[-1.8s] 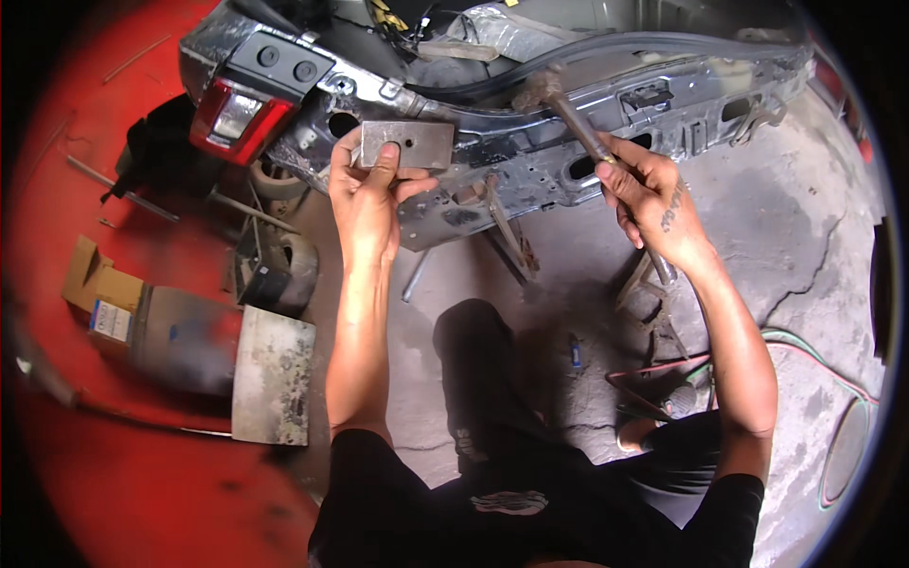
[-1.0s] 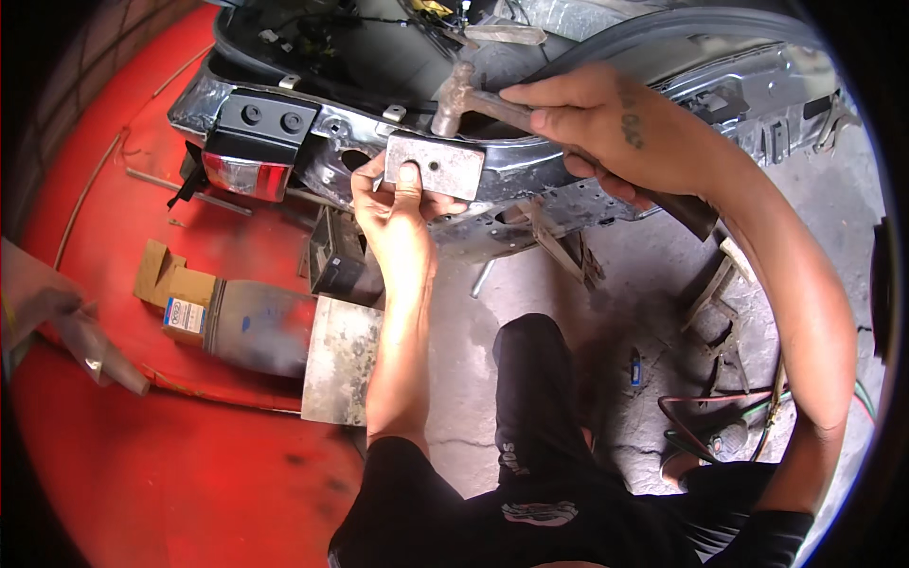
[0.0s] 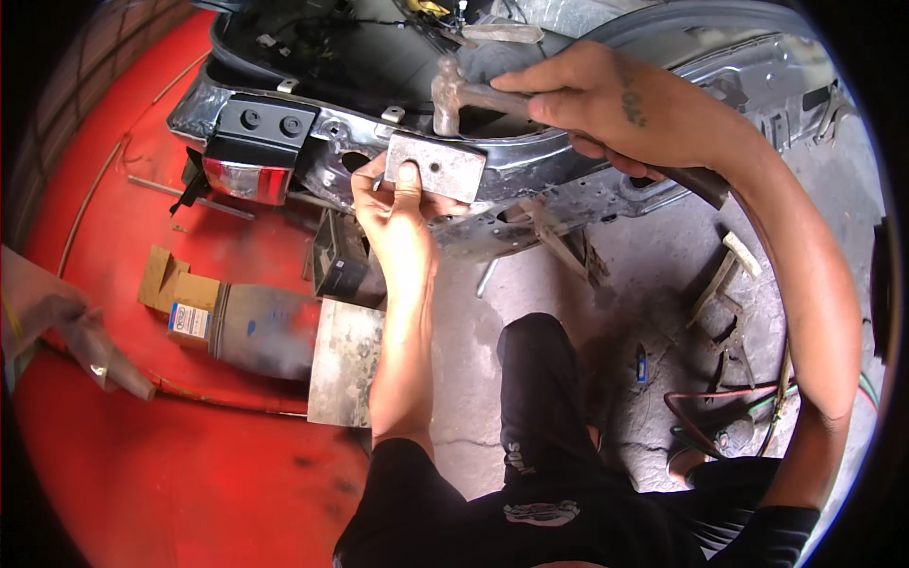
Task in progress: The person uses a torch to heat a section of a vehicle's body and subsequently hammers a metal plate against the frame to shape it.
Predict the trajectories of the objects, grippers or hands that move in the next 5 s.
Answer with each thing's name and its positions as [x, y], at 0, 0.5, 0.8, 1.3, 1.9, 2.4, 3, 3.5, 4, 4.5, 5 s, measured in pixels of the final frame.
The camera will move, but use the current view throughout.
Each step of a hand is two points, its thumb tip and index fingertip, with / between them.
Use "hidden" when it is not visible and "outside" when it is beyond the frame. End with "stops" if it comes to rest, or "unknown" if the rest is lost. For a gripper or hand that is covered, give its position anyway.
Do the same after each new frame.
rectangular steel block with a hole: [436, 168] [436, 165] [442, 164] [442, 167] [446, 167] [443, 167] [450, 161] [477, 151] [560, 290] [562, 307] [636, 365]
ball-peen hammer: [561, 118] [566, 118] [568, 104] [579, 91] [585, 83] [577, 110] [578, 125] [629, 133] [577, 188] [572, 219] [708, 407]
left hand: [408, 156]/[401, 153] [409, 156]/[399, 151] [412, 157]/[399, 151] [412, 156]/[401, 154] [412, 159]/[403, 157] [413, 160]/[402, 158] [415, 157]/[405, 157] [432, 161]/[415, 161] [527, 286]/[528, 273] [539, 299]/[553, 288] [630, 344]/[632, 342]
right hand: [544, 107]/[519, 91] [553, 111]/[520, 95] [552, 93]/[523, 79] [557, 85]/[527, 67] [568, 73]/[539, 59] [556, 96]/[525, 79] [561, 102]/[545, 87] [641, 133]/[618, 83] [608, 190]/[595, 132] [624, 215]/[614, 144] [718, 397]/[723, 394]

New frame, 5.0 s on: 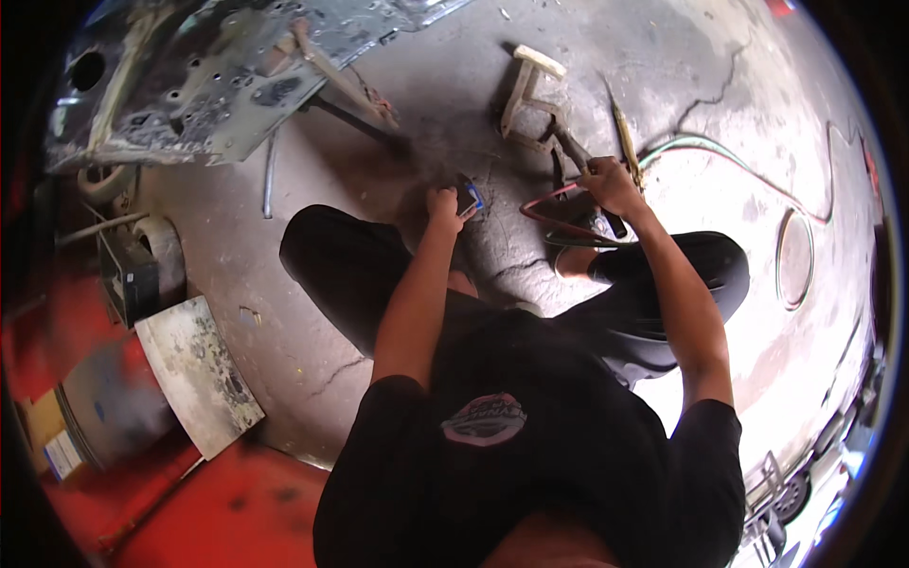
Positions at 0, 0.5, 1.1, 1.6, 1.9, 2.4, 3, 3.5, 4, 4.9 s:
rectangular steel block with a hole: [464, 199] [417, 181] [434, 156] [411, 148] stops
ball-peen hammer: [589, 173] [569, 197] [546, 196] [540, 205] [528, 217] [503, 181] [537, 177] stops
left hand: [449, 179]/[450, 178] [388, 184]/[367, 175] [460, 169]/[461, 168] [440, 114]/[449, 104] [452, 126]/[460, 119] [444, 137]/[449, 133] [476, 160]/[475, 156] [461, 189]/[458, 186] [486, 182]/[481, 175] [501, 181]/[494, 174]
right hand: [581, 178]/[582, 175] [538, 193]/[528, 187] [540, 198]/[535, 184] [551, 203]/[542, 194] [543, 210]/[540, 203] [524, 178]/[514, 167] [552, 195]/[554, 181] [554, 179]/[577, 145] [583, 145]/[586, 129] [572, 144]/[577, 140]

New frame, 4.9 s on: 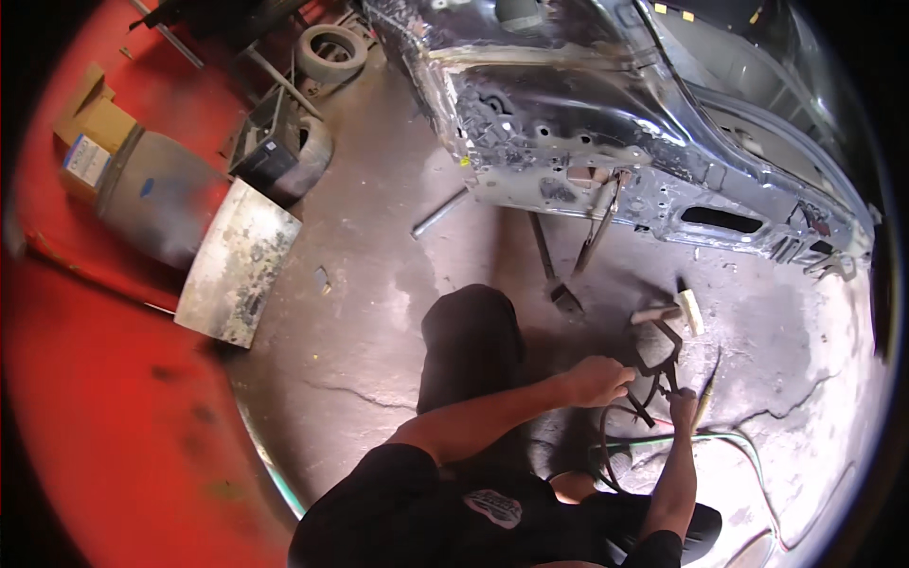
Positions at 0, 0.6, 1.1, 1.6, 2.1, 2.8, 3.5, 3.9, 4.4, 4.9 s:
rusty locking C-clamp pliers: [666, 365] [684, 364] [687, 363] [728, 389] [674, 429] [723, 413] [807, 420] [833, 379] [808, 341] [716, 402]
left hand: [624, 389]/[623, 380] [458, 127]/[443, 80] [534, 195]/[536, 166] [632, 385]/[631, 376] [694, 405]/[691, 389] [716, 423]/[724, 405] [719, 304]/[748, 306] [724, 267]/[749, 280] [698, 206]/[727, 214] [682, 296]/[690, 299]
right hand: [670, 392]/[675, 391] [683, 395]/[690, 398] [685, 399]/[692, 400] [712, 424]/[722, 420] [663, 442]/[687, 415] [701, 451]/[736, 400] [814, 426]/[842, 374] [846, 390]/[871, 332] [811, 365]/[837, 308] [698, 418]/[731, 384]

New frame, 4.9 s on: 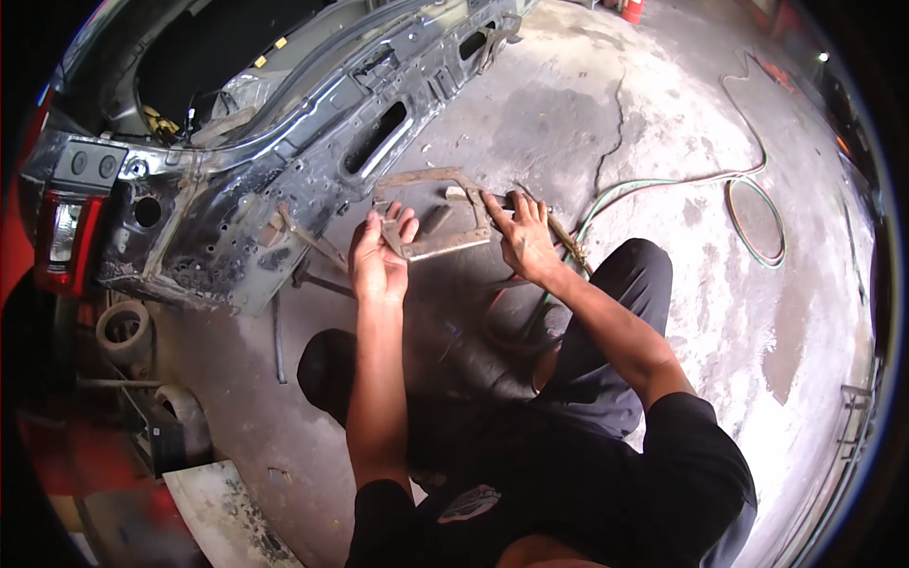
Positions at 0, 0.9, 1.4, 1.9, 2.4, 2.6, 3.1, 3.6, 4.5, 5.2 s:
rusty locking C-clamp pliers: [473, 210] [485, 219] [473, 217] [488, 191] [496, 211] [502, 212] [498, 217] [498, 230] [477, 184] [346, 67]
left hand: [370, 209]/[381, 203] [394, 225]/[407, 220] [383, 243]/[401, 233] [510, 368]/[510, 363] [534, 427]/[540, 416] [534, 430]/[538, 421] [534, 420]/[533, 416] [523, 412]/[525, 407] [490, 315]/[492, 312] [284, 146]/[326, 120]
right hand: [511, 231]/[487, 190] [522, 241]/[502, 204] [515, 236]/[495, 202] [521, 209]/[493, 173] [535, 209]/[495, 189] [536, 211]/[506, 187] [542, 210]/[500, 192] [541, 221]/[506, 205] [521, 219]/[488, 167] [419, 48]/[361, 25]

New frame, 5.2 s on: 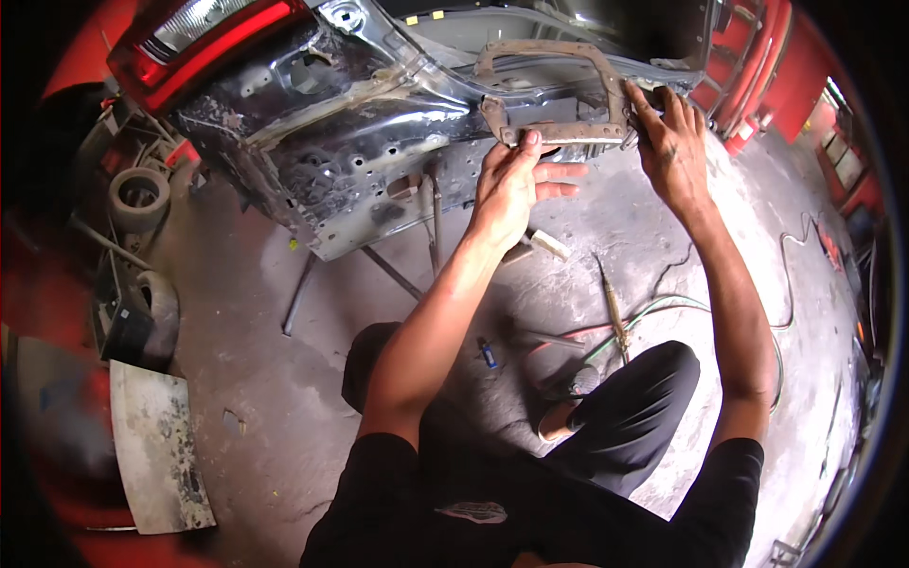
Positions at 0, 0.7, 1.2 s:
rusty locking C-clamp pliers: [608, 99] [599, 62] [601, 52]
left hand: [532, 124]/[559, 128] [520, 96]/[555, 96] [516, 91]/[562, 87]
right hand: [653, 124]/[632, 75] [651, 47]/[612, 9] [648, 32]/[618, 4]

